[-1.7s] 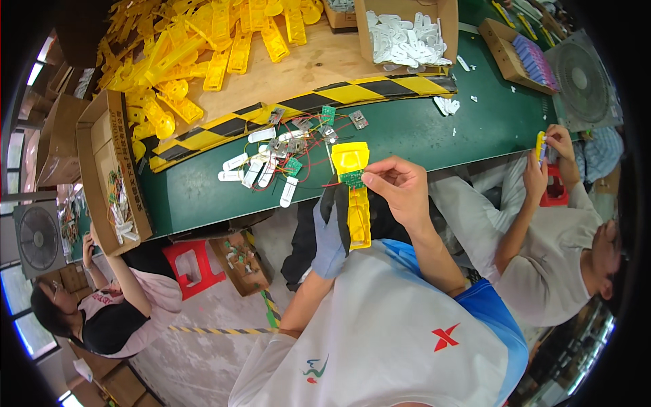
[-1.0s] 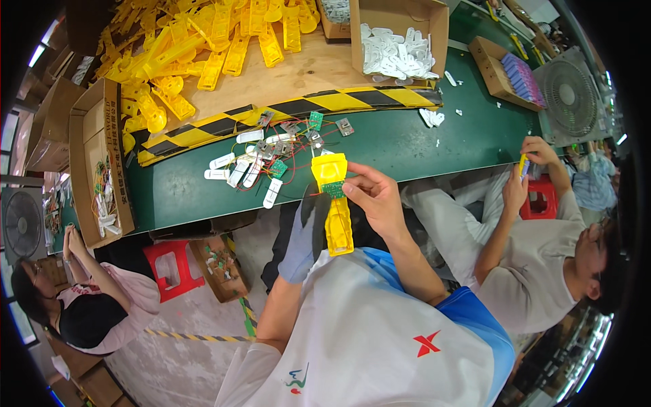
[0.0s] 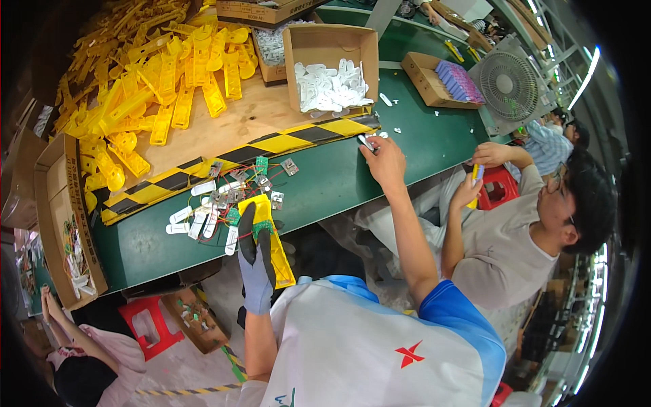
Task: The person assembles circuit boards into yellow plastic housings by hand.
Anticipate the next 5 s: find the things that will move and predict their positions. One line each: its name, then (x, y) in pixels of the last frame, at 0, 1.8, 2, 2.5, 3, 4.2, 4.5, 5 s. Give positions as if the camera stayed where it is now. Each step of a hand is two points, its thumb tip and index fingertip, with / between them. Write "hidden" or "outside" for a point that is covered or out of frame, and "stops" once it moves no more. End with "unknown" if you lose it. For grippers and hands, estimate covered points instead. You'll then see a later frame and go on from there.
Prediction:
yellow plastic housing: (269, 240) (278, 234) (280, 233) (286, 236) (285, 235) (425, 134) (431, 142) (431, 142)
green circuit board with wires: (263, 228) (283, 229) (283, 227) (288, 228) (286, 229) (425, 134) stops
small white plastic piece: (366, 142) (295, 225) (294, 223) (295, 226) (290, 228) hidden hidden hidden
left hand: (265, 229)/(260, 209) (289, 239)/(283, 222) (291, 236)/(285, 220) (283, 237)/(280, 220) (283, 241)/(279, 228) (255, 260)/(237, 239) (216, 258)/(209, 242) (218, 233)/(199, 208)
right hand: (366, 145)/(371, 142) (299, 241)/(289, 216) (299, 238)/(291, 215) (300, 238)/(292, 217) (296, 240)/(289, 218) (415, 142)/(429, 131) (390, 140)/(392, 128) (318, 187)/(319, 174)

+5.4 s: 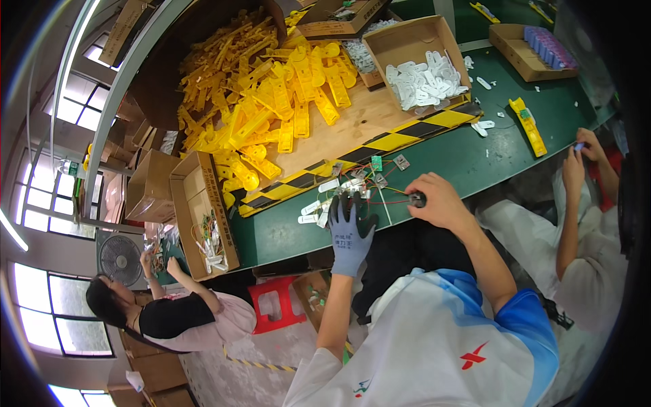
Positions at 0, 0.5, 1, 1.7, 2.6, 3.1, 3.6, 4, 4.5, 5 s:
green circuit board with wires: (416, 198) (443, 185) (427, 158) (405, 243) (424, 257) (433, 216) (439, 208) (430, 241) (411, 236) (405, 229)
yellow plastic housing: hidden hidden hidden hidden (219, 184) (377, 220) (393, 226) (402, 230) (364, 213) (312, 197)
left hand: (373, 223)/(358, 195) (385, 215)/(376, 186) (399, 202)/(388, 178) (408, 249)/(394, 200) (237, 194)/(221, 189) (346, 261)/(364, 246) (357, 266)/(374, 254) (364, 253)/(378, 240) (335, 235)/(309, 206) (344, 207)/(328, 189)
right hand: (414, 206)/(414, 190) (439, 188)/(438, 169) (436, 149)/(422, 137) (409, 246)/(412, 231) (419, 245)/(420, 246) (422, 216)/(432, 219) (423, 211)/(429, 210) (431, 219)/(402, 221) (392, 221)/(381, 212) (398, 243)/(392, 220)

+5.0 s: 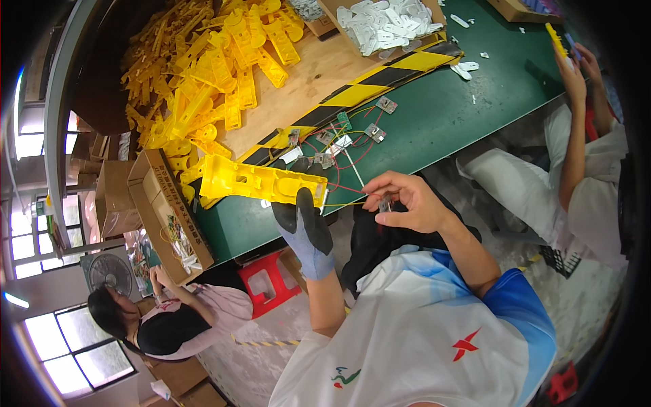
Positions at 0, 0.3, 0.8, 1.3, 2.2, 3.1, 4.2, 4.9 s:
green circuit board with wires: (386, 205) (382, 214) (370, 193) (376, 194) (377, 188) (363, 197) (364, 186) (367, 176)
yellow plastic housing: (264, 183) (254, 187) (362, 189) (365, 189) (375, 199) (366, 207) (368, 199) (370, 190)
small white plastic piece: hidden hidden hidden hidden (463, 67) (463, 67) (468, 62) (385, 187)
left hand: (305, 189)/(283, 168) (276, 196)/(263, 179) (370, 213)/(355, 187) (366, 201)/(359, 181) (368, 208)/(366, 189) (356, 207)/(362, 203) (357, 195)/(336, 175) (368, 185)/(351, 160)
right hand: (379, 220)/(368, 192) (390, 227)/(379, 201) (375, 187)/(379, 191) (385, 193)/(383, 189) (387, 188)/(386, 182) (374, 196)/(379, 198) (474, 69)/(477, 64) (397, 180)/(392, 176)

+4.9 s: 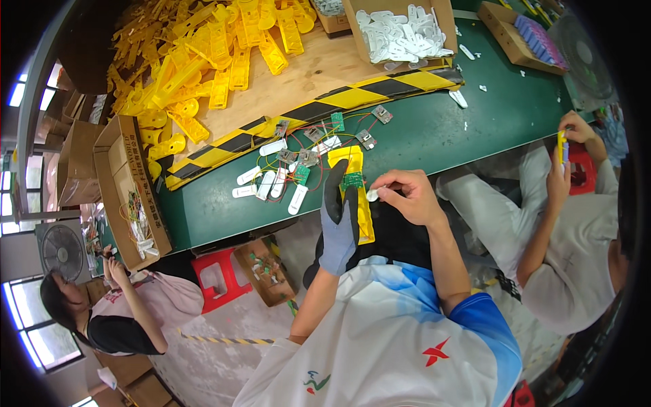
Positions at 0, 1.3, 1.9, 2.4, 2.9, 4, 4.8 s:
green circuit board with wires: (353, 180) (350, 179) (341, 175) (344, 173) (387, 176) hidden hidden
yellow plastic housing: (354, 194) (358, 183) (353, 181) (355, 182) (408, 179) (559, 135) (559, 135)
small white plastic piece: (373, 194) (363, 178) (356, 172) (358, 173) hidden hidden hidden
yellow plastic housing: hidden hidden hidden hidden hidden (258, 107) (300, 127)
left hand: (353, 189)/(339, 161) (347, 188)/(343, 170) (343, 183)/(337, 166) (345, 183)/(342, 164) (369, 213)/(359, 168) (251, 131)/(257, 119) (306, 167)/(313, 121)
right hand: (383, 189)/(377, 185) (359, 197)/(356, 171) (356, 188)/(352, 168) (358, 186)/(353, 166) (387, 194)/(389, 144) (386, 123)/(391, 114) (379, 130)/(386, 110)

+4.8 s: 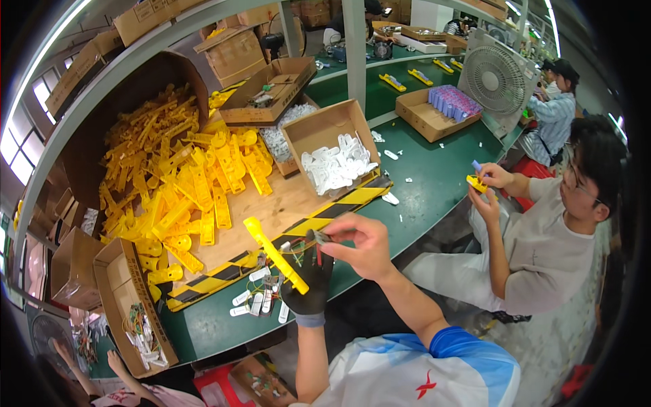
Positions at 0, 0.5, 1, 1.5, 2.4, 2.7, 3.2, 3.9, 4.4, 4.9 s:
yellow plastic housing: (277, 255) (336, 255) (339, 259) (325, 262) (254, 279) (265, 290) (277, 301) (282, 283) (270, 281) (251, 284)
green circuit board with wires: (319, 237) (355, 261) (360, 259) (344, 266) (320, 315) (316, 307) (318, 311) (323, 291) (336, 279) (331, 287)
left hand: (286, 282)/(284, 250) (339, 288)/(328, 265) (340, 288)/(332, 268) (329, 289)/(321, 269) (287, 279)/(268, 267) (293, 284)/(281, 269) (298, 283)/(291, 280) (305, 286)/(280, 273) (288, 283)/(264, 275) (272, 284)/(236, 272)
right hand: (326, 247)/(327, 233) (346, 266)/(343, 256) (347, 268)/(349, 249) (329, 272)/(321, 265) (322, 288)/(323, 296) (322, 278)/(321, 289) (322, 277)/(312, 276) (324, 282)/(331, 269) (339, 281)/(342, 272) (329, 299)/(322, 284)

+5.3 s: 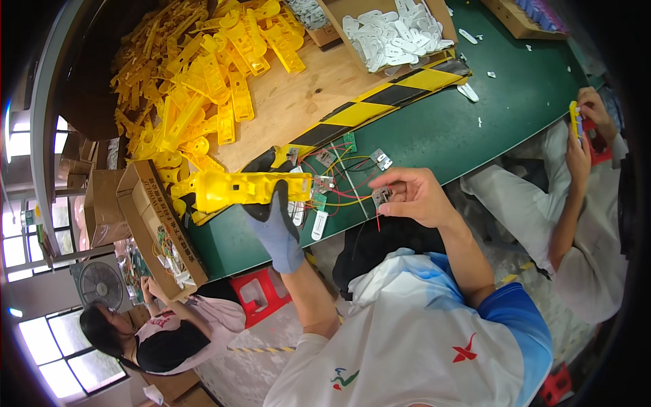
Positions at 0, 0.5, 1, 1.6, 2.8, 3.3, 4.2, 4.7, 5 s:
yellow plastic housing: (252, 189) (359, 193) (355, 188) (346, 194) (336, 193) (319, 198) (335, 202) (346, 199) (346, 194)
green circuit board with wires: (381, 197) (367, 188) (369, 188) (363, 198) (350, 196) (330, 200) (337, 186) (345, 187) (342, 183)
left hand: (284, 182)/(253, 161) (366, 198)/(352, 173) (364, 194)/(346, 169) (349, 210)/(326, 181) (345, 204)/(324, 174) (330, 208)/(311, 190) (314, 202)/(333, 190) (327, 198)/(343, 183) (337, 196)/(342, 182)
right hand: (384, 209)/(378, 186) (373, 184)/(376, 190) (381, 191)/(377, 183) (372, 207)/(375, 207) (360, 200)/(351, 191) (342, 201)/(337, 194) (347, 183)/(339, 174) (356, 183)/(350, 174) (351, 181)/(348, 164)

